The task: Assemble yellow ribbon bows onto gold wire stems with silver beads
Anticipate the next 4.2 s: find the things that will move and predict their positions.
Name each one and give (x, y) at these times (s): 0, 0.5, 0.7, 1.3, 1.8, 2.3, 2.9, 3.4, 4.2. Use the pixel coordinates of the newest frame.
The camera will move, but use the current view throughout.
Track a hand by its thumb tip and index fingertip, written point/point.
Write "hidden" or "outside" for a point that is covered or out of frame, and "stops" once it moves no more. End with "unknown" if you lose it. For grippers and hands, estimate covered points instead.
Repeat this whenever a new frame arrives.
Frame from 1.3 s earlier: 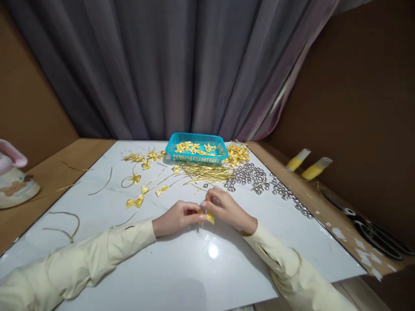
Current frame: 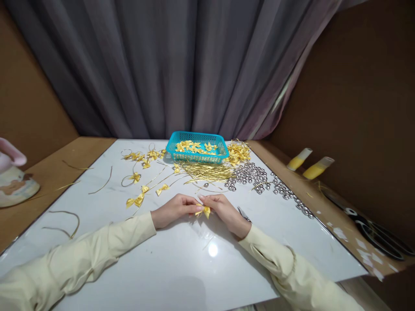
yellow ribbon bow: (204, 212) (207, 223) (207, 225) (208, 226) (207, 227) stops
sewing needle with thread: (199, 201) (255, 164) (249, 163) (229, 182) (226, 189) (210, 180) (207, 181) (207, 182) (197, 185)
left hand: (203, 208)/(201, 216) (208, 222)/(203, 228) (208, 223)/(203, 229) (207, 225)/(204, 229) stops
right hand: (200, 194)/(207, 211) (255, 157)/(264, 176) (249, 161)/(249, 172) (233, 185)/(226, 181) (226, 187)/(230, 195) (213, 182)/(214, 184) (211, 183)/(211, 186) (210, 187)/(212, 188) (195, 193)/(199, 190)

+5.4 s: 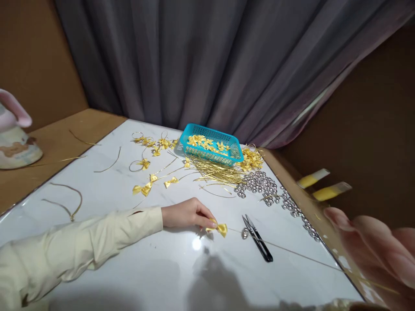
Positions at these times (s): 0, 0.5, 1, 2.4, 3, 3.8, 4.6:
yellow ribbon bow: (219, 228) (220, 222) stops
silver bell bead: hidden (218, 223) (219, 226) (212, 229) (211, 230) (214, 226) (214, 226)
left hand: (219, 228)/(218, 232) (220, 220)/(219, 226) (220, 220)/(221, 226) (221, 219)/(217, 225) (222, 220)/(216, 226) (215, 218)/(214, 227) (215, 219)/(215, 227)

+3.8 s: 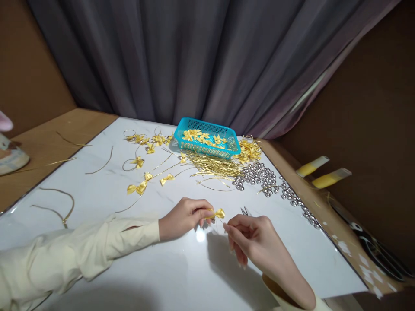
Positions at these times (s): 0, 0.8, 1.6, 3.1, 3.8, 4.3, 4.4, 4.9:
yellow ribbon bow: (217, 213) (218, 215) (214, 206) (221, 217) (220, 217) (224, 228) (220, 218) (217, 209)
silver bell bead: (213, 220) (212, 221) (211, 215) (214, 226) (211, 228) (225, 235) (222, 225) (218, 211)
sewing needle with thread: (221, 222) (220, 222) (215, 217) (217, 210) (213, 204) (247, 146) (250, 141) hidden
left hand: (213, 212)/(212, 222) (213, 214)/(214, 222) (199, 212)/(213, 217) (207, 217)/(219, 225) (207, 218)/(217, 227) (204, 225)/(218, 234) (204, 220)/(215, 230) (213, 209)/(216, 218)
right hand: (224, 227)/(231, 246) (223, 229)/(231, 243) (216, 218)/(222, 241) (218, 219)/(222, 223) (209, 197)/(224, 215) (246, 145)/(255, 158) (250, 141)/(258, 153) (250, 165)/(249, 187)

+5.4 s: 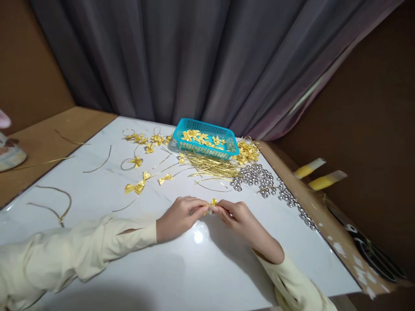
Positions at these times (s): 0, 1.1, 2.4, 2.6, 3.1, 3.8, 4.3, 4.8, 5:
yellow ribbon bow: (212, 205) (211, 204) (207, 206) (203, 198) (206, 187) (215, 211) (222, 193) (213, 200) (210, 199)
silver bell bead: (211, 211) hidden (206, 211) (204, 202) (204, 192) (210, 219) (217, 195) (213, 203) (211, 207)
left hand: (208, 208)/(214, 211) (211, 207)/(210, 214) (209, 203)/(204, 213) (205, 194)/(202, 202) (207, 182)/(204, 193) (216, 206)/(211, 215) (209, 193)/(211, 190) (216, 204)/(213, 210) (213, 201)/(211, 211)
right hand: (215, 205)/(217, 218) (208, 213)/(211, 217) (216, 205)/(216, 214) (225, 204)/(225, 207) (224, 203)/(223, 207) (214, 216)/(213, 225) (221, 198)/(222, 209) (210, 216)/(205, 215) (216, 208)/(214, 210)

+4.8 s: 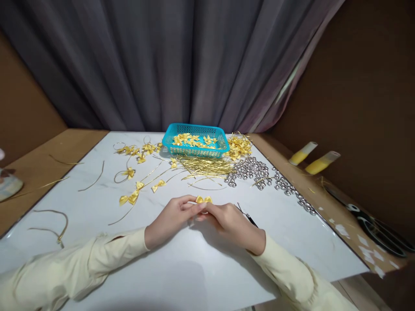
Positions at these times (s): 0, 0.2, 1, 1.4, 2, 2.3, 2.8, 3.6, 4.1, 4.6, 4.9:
yellow ribbon bow: (204, 200) (201, 199) (201, 208) (201, 206) (199, 202) (199, 202) (199, 202) (201, 202) (201, 202) (199, 200) (199, 199)
silver bell bead: (203, 203) (202, 206) (201, 209) (201, 211) (199, 206) (199, 206) (199, 205) (200, 206) (200, 207) hidden hidden
left hand: (205, 203)/(205, 209) (203, 201)/(203, 211) (204, 202)/(206, 213) (202, 201)/(202, 213) (199, 199)/(199, 209) stops
right hand: (202, 216)/(199, 216) (206, 207)/(206, 209) (203, 201)/(210, 209) (202, 203)/(209, 209) (204, 223)/(214, 232) (205, 229)/(215, 237) (250, 180)/(240, 172) (344, 235)/(321, 239) (346, 213)/(314, 222) (295, 285)/(273, 276) (266, 289)/(244, 299)

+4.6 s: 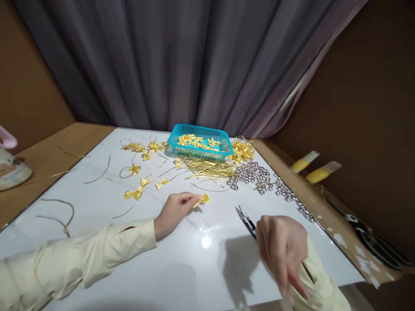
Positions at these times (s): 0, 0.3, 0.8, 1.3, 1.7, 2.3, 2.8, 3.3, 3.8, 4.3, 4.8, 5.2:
yellow ribbon bow: (203, 200) (203, 199) (204, 200) (205, 205) (204, 202) (206, 208) (206, 204) (214, 195) (214, 195) (212, 198) stops
silver bell bead: hidden hidden hidden (203, 208) (202, 206) (204, 212) (206, 205) (209, 198) (208, 198) (213, 204) (211, 203) (214, 206)
left hand: (202, 196)/(203, 205) (202, 196)/(201, 207) (203, 198)/(204, 205) (203, 200)/(202, 210) (202, 198)/(201, 207) (204, 201)/(202, 213) (205, 196)/(203, 212) (207, 193)/(213, 197) (207, 203)/(212, 199) (207, 199)/(211, 197) (206, 195)/(206, 202) (208, 198)/(209, 207)
right hand: (296, 284)/(273, 276) (268, 287)/(244, 297) (204, 214)/(210, 206) (213, 220)/(215, 231) (216, 221)/(214, 222) (204, 218)/(212, 216) (209, 211)/(207, 218) (219, 195)/(215, 202) (220, 194)/(214, 201) (217, 198)/(213, 206) (224, 200)/(226, 201) (214, 209)/(213, 206)

